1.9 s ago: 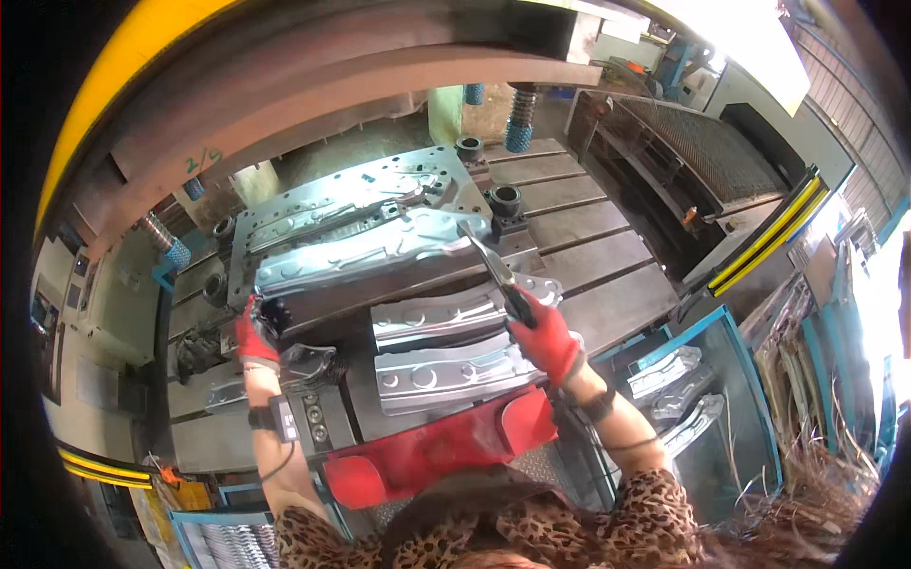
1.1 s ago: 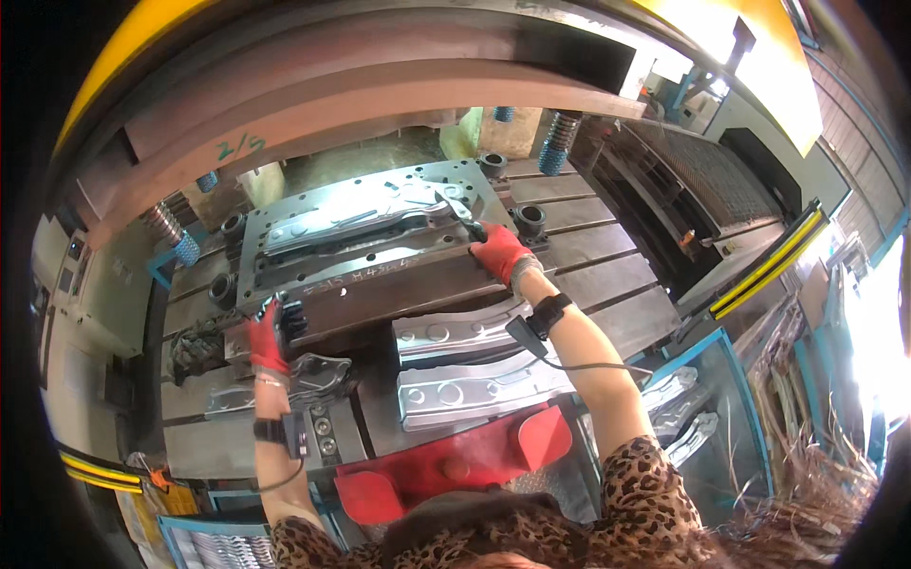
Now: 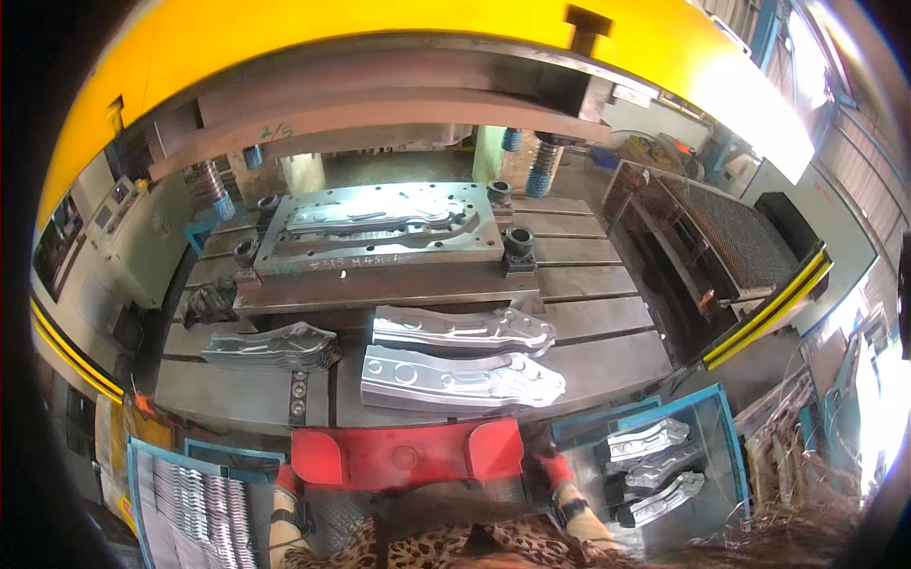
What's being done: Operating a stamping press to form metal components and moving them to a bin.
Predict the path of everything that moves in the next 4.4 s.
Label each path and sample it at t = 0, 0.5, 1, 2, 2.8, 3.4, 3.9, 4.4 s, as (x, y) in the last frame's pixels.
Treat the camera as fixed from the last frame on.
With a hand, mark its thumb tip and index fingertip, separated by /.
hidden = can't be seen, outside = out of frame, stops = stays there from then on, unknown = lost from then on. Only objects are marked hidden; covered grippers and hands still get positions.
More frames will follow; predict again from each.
metal tongs: (542, 441) hidden hidden (596, 361) (436, 228) (449, 268) (400, 371) (337, 347)
small black magnetic gripper: hidden hidden hidden (247, 379) (325, 282) (342, 276) (289, 356) (264, 364)
stamped sheet metal part: (382, 215) (382, 215) (382, 215) (382, 215) (368, 215) (366, 232) (293, 340) (256, 352)
left hand: (310, 477)/(305, 460) (309, 475)/(307, 460) (312, 468)/(313, 459) (256, 379)/(252, 371) (333, 286)/(334, 278) (334, 259)/(350, 265) (283, 340)/(294, 340) (258, 346)/(267, 362)
right hand: (532, 456)/(537, 451) (508, 459)/(513, 455) (509, 455)/(516, 454) (577, 395)/(591, 375) (438, 261)/(447, 238) (460, 312)/(463, 283) (430, 413)/(422, 383) (347, 364)/(341, 348)

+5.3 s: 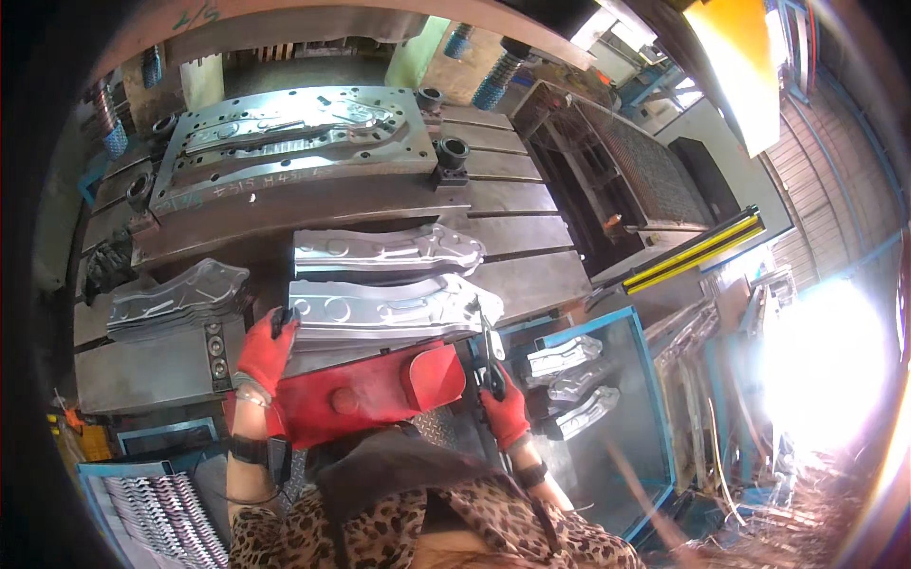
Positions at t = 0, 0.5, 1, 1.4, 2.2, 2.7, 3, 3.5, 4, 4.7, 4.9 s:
metal tongs: (491, 349) (441, 239) (370, 137) (366, 145) hidden hidden hidden hidden (516, 264) (375, 153) (377, 150)
small black magnetic gripper: (283, 319) (190, 244) (190, 171) (159, 251) hidden hidden hidden hidden (193, 344) (232, 235) (247, 196)
stamped sheet metal part: (396, 306) (321, 204) (294, 124) (294, 123) (294, 123) (294, 123) (294, 123) (294, 123) (294, 123) (293, 123) (289, 136)
left hand: (292, 322)/(282, 312) (200, 245)/(201, 247) (188, 156)/(191, 167) (166, 244)/(170, 238) (298, 283)/(291, 275) (315, 281)/(307, 276) (308, 284)/(301, 279) (283, 295)/(277, 291) (203, 330)/(202, 327) (246, 233)/(247, 224) (250, 187)/(263, 188)
right hand: (483, 391)/(498, 364) (444, 287)/(452, 254) (366, 166)/(373, 150) (387, 188)/(384, 164) (438, 384)/(443, 376) (437, 385)/(439, 371) (439, 381)/(439, 375) (440, 367)/(438, 374) (498, 306)/(511, 281) (371, 181)/(381, 152) (379, 192)/(387, 161)

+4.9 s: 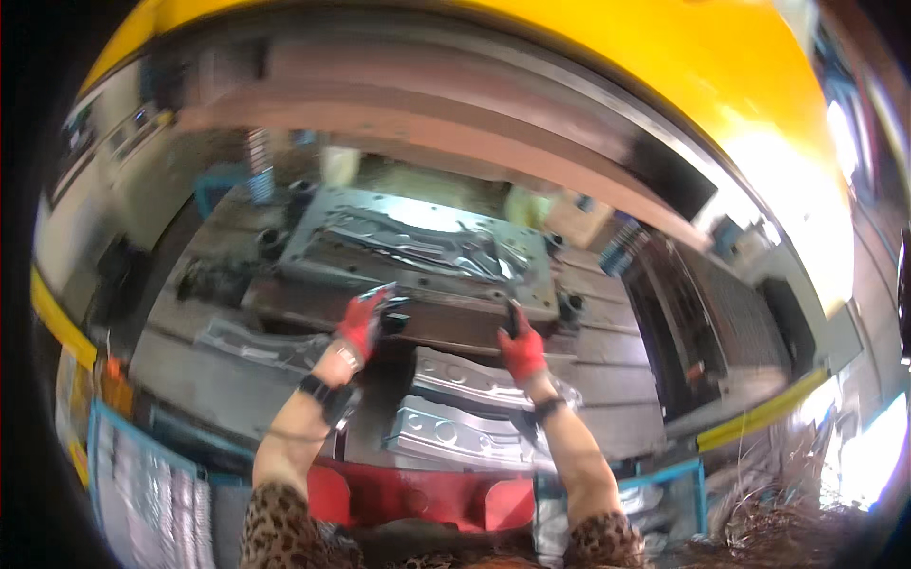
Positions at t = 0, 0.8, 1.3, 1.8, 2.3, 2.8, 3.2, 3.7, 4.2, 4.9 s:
metal tongs: (508, 292) (377, 394) (488, 384) (568, 484) (528, 327) (503, 276) (569, 363) hidden hidden hidden
small black magnetic gripper: (383, 300) (257, 375) (262, 368) (389, 418) (309, 271) (318, 262) (262, 374) hidden hidden hidden
stamped sheet metal part: (423, 248) (287, 361) (279, 345) stops
stamped sheet metal part: (470, 432) (470, 432) (470, 432) (488, 429) (427, 278) (421, 241) (426, 235) stops
left hand: (388, 294)/(399, 297) (257, 352)/(268, 367) (264, 358)/(267, 373) (399, 426)/(389, 414) (322, 273)/(320, 278) (331, 263)/(328, 263) (272, 376)/(272, 368) (298, 492)/(292, 483) (299, 491)/(294, 479) (292, 492)/(286, 478)
right hand: (503, 332)/(515, 304) (398, 424)/(391, 399) (504, 434)/(504, 408) (552, 525)/(569, 503) (524, 367)/(533, 340) (500, 307)/(505, 291) (555, 410)/(572, 383) (515, 511)/(514, 510) (515, 501)/(516, 499) (518, 509)/(512, 508)

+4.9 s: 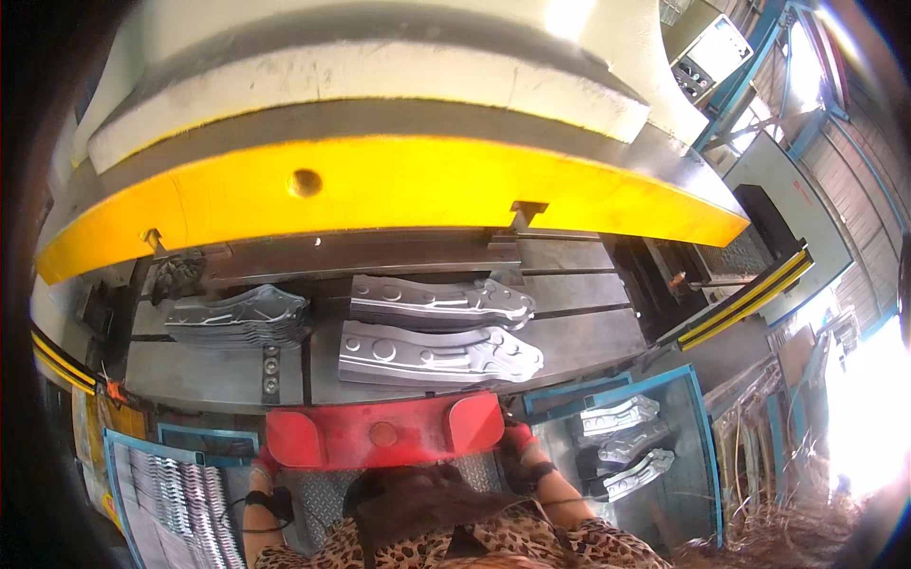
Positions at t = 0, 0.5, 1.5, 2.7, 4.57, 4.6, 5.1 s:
metal tongs: hidden (542, 268) (414, 201) (433, 267) (495, 307) (488, 292) (432, 197)
small black magnetic gripper: hidden (233, 306) (301, 245) (311, 236) (254, 280) (249, 270) (253, 198)
stamped sheet metal part: (352, 177) (352, 177) (346, 180) (344, 219) (232, 304) stops
stamped sheet metal part: (441, 353) (441, 353) (441, 353) (441, 353) (385, 274) (380, 262) (355, 185)
left hand: (283, 455)/(276, 443) (237, 298)/(242, 298) (307, 239)/(317, 241) (311, 224)/(321, 227) (267, 286)/(270, 284) (260, 273)/(262, 272) (263, 195)/(259, 194)
right hand: (497, 434)/(493, 433) (527, 316)/(540, 292) (412, 238)/(421, 211) (446, 321)/(448, 288) (500, 360)/(510, 327) (490, 339)/(499, 307) (430, 225)/(437, 209)

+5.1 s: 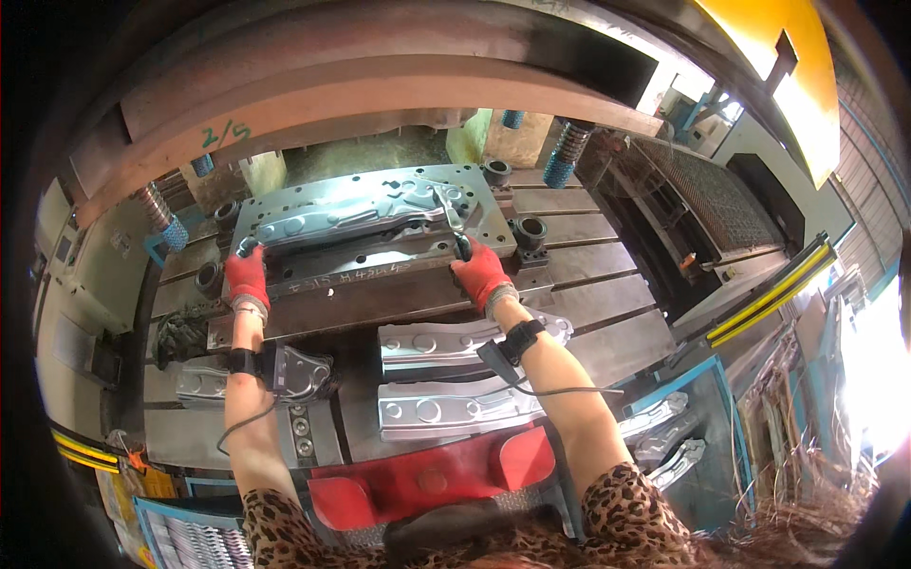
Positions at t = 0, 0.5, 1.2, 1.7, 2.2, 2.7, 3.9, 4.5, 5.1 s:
metal tongs: (454, 228) (445, 232) hidden hidden hidden hidden (445, 238) (466, 362) (339, 389)
small black magnetic gripper: (248, 249) (238, 311) hidden hidden hidden hidden (333, 290) (327, 353) (248, 408)
stamped sheet metal part: (359, 213) (350, 210) (355, 209) (355, 209) (355, 209) (355, 209) (360, 218) (324, 334) (254, 376)
left hand: (259, 244)/(253, 242) (248, 308)/(239, 299) (313, 502)/(310, 496) (312, 493)/(315, 488) (305, 493)/(311, 483) (278, 486)/(272, 487) (328, 271)/(340, 277) (317, 334)/(321, 331) (236, 388)/(248, 397)
right hand: (456, 260)/(460, 240) (468, 271)/(464, 247) (541, 454)/(543, 449) (535, 455)/(535, 451) (528, 456)/(531, 453) (576, 441)/(578, 437) (448, 280)/(455, 247) (496, 420)/(491, 387) (340, 404)/(335, 380)

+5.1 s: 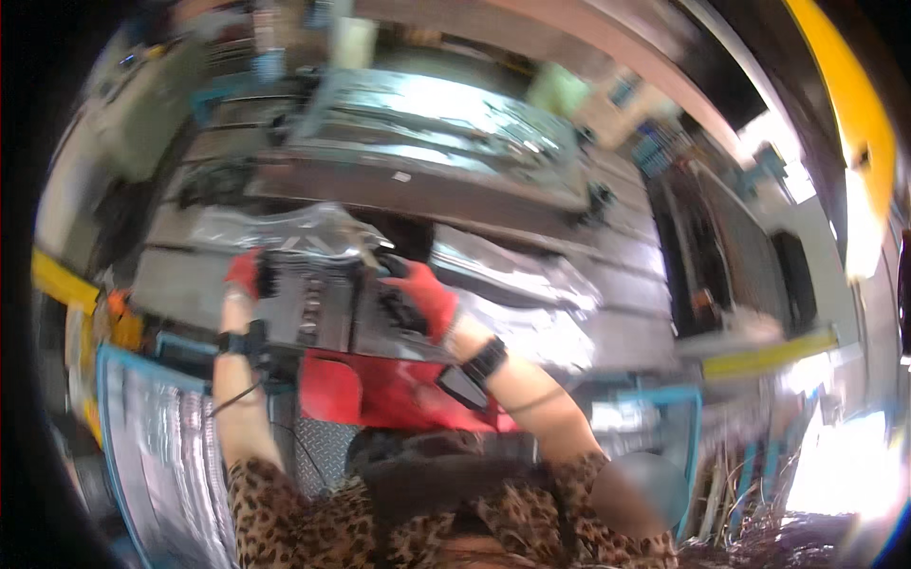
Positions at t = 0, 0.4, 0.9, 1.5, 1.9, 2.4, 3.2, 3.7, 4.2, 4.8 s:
metal tongs: (382, 267) (574, 370) (588, 355) (544, 160) (542, 157) (540, 156) (592, 410) hidden hidden hidden
small black magnetic gripper: (262, 267) (320, 293) (355, 279) (347, 110) (347, 137) (291, 191) hidden hidden hidden hidden
stamped sheet metal part: (512, 330) (512, 330) (490, 289) (453, 126) (453, 126) (436, 115) (436, 112) (436, 112) (436, 112) hidden
left hand: (258, 244)/(266, 256) (329, 293)/(329, 294) (373, 277)/(367, 270) (358, 102)/(351, 108) (356, 137)/(356, 133) (302, 193)/(300, 184) (294, 390)/(295, 387) (302, 391)/(295, 379) (296, 395)/(296, 376) (300, 399)/(296, 384)
right hand: (378, 282)/(379, 258) (558, 396)/(578, 371) (570, 409)/(588, 380) (539, 194)/(546, 176) (545, 186)/(548, 172) (551, 191)/(548, 169) (567, 424)/(582, 418) (517, 406)/(521, 402) (515, 403)/(517, 400) (514, 404)/(512, 401)

